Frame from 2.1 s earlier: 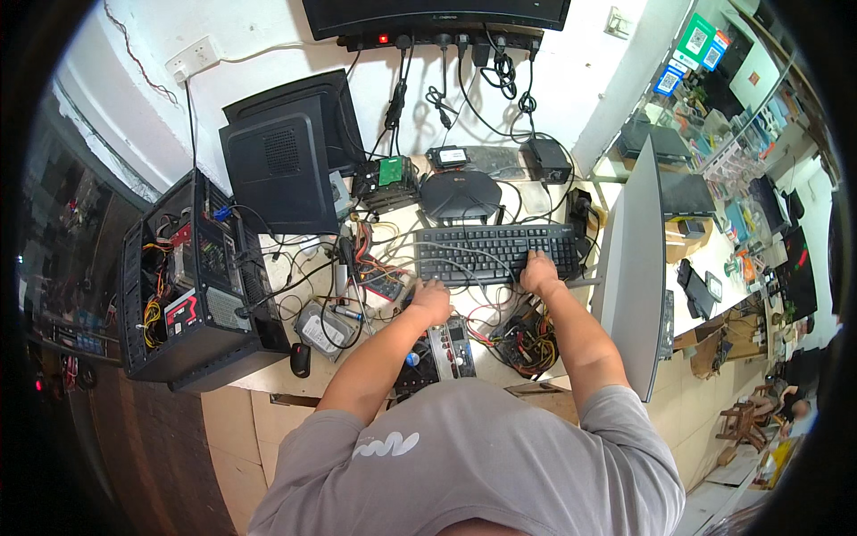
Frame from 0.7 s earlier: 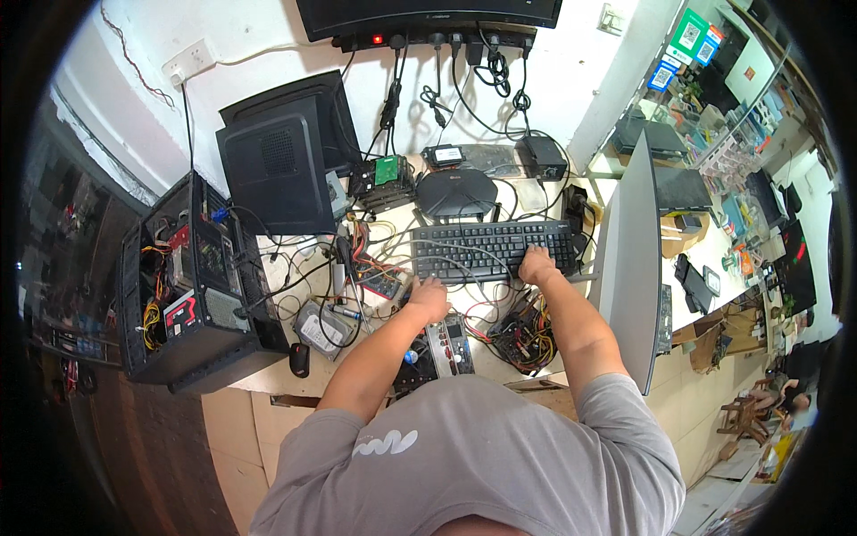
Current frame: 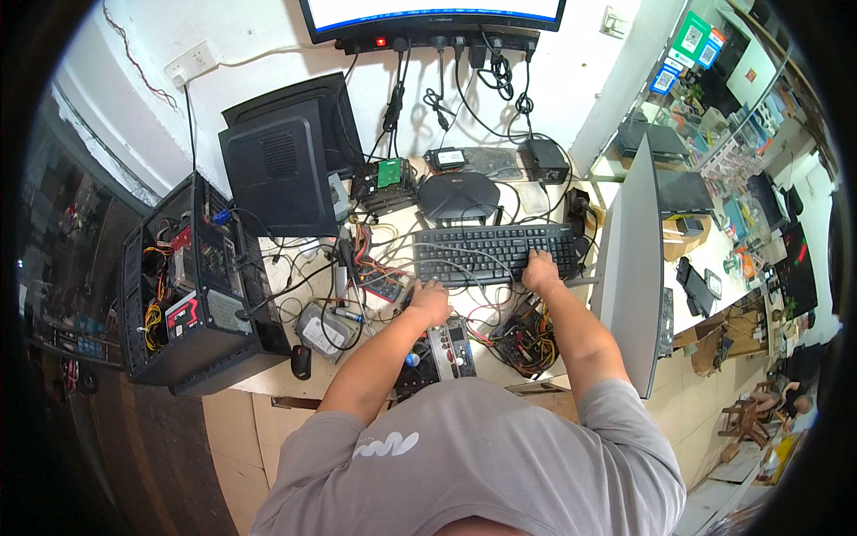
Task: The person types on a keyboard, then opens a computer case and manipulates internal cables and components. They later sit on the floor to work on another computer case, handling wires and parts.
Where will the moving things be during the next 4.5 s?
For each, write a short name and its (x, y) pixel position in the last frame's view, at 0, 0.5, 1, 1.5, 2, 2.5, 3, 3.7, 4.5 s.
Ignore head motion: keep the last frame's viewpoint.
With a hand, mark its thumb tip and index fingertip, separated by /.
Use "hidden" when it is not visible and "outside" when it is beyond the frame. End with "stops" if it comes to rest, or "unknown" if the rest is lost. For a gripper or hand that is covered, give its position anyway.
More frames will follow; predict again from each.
right hand: (528, 268)/(533, 254) (534, 272)/(538, 269) (533, 275)/(538, 268) (533, 273)/(538, 266) (532, 274)/(534, 274) (531, 273)/(536, 278) (526, 269)/(529, 267) (519, 276)/(520, 261) (528, 276)/(534, 263)

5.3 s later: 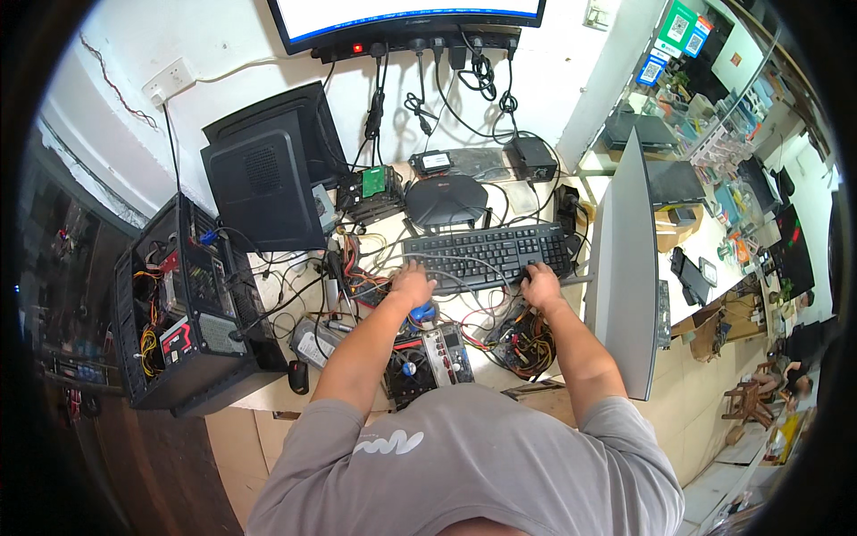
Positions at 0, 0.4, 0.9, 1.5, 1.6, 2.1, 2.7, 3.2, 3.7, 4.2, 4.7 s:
right hand: (525, 279)/(529, 268) (527, 280)/(530, 269) (527, 281)/(529, 270) (527, 282)/(530, 271) (526, 283)/(529, 270) (526, 283)/(529, 271) (514, 283)/(514, 267) (515, 284)/(517, 266) (512, 286)/(510, 266) (515, 284)/(520, 263) (520, 284)/(526, 267)

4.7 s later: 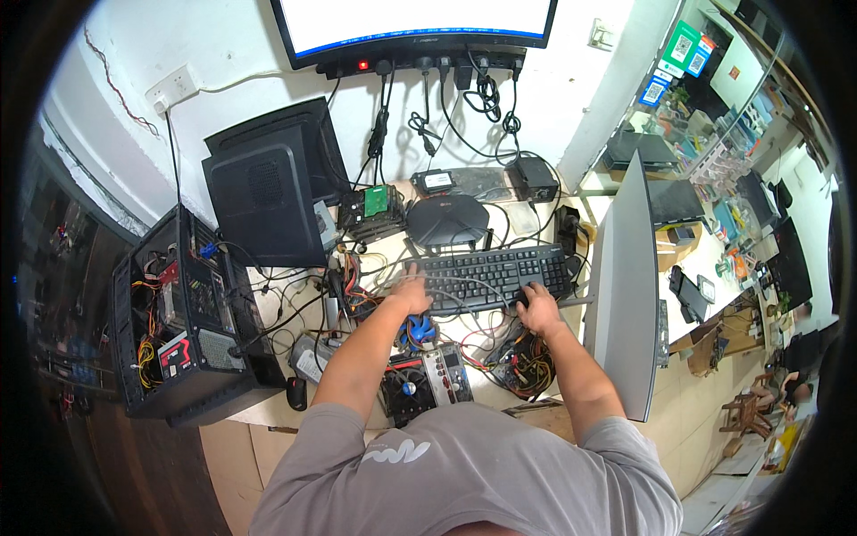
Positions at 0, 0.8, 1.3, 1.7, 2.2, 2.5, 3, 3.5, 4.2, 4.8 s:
right hand: (519, 305)/(525, 287) (520, 305)/(527, 290) (508, 303)/(514, 282) (515, 304)/(524, 283) (513, 302)/(522, 284) (500, 288)/(510, 274) (444, 293)/(446, 278) (302, 342)/(302, 344) (271, 329)/(269, 338) (317, 323)/(313, 329)

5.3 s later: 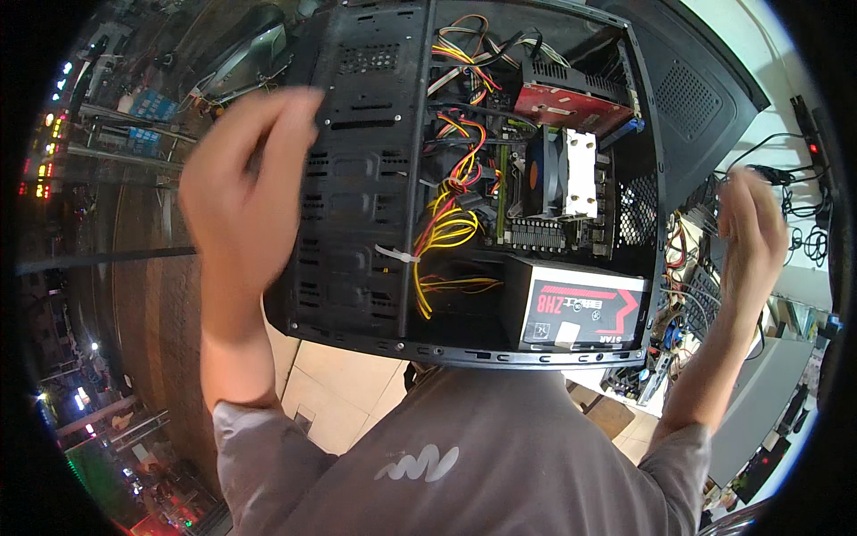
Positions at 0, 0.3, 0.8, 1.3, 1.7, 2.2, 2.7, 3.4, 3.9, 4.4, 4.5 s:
black SATA data cable: (466, 110) (432, 84) (434, 83) (546, 88) (578, 101) (566, 113) (533, 81) (449, 57) (386, 43) (493, 74) (491, 86)
left hand: (294, 116)/(305, 106) (395, 39)/(389, 44) (407, 50)/(397, 51) (405, 51)/(400, 56) (408, 54)/(404, 54) (411, 56)/(408, 57) (435, 125)/(457, 102) (447, 83)/(432, 87) (434, 59)/(440, 65) (478, 74)/(460, 74) (489, 72)/(470, 74)
right hand: (727, 185)/(715, 177) (448, 115)/(453, 102) (453, 104)/(454, 100) outside outside outside outside outside (505, 143)/(504, 142) (503, 142)/(479, 132) (503, 139)/(477, 121)

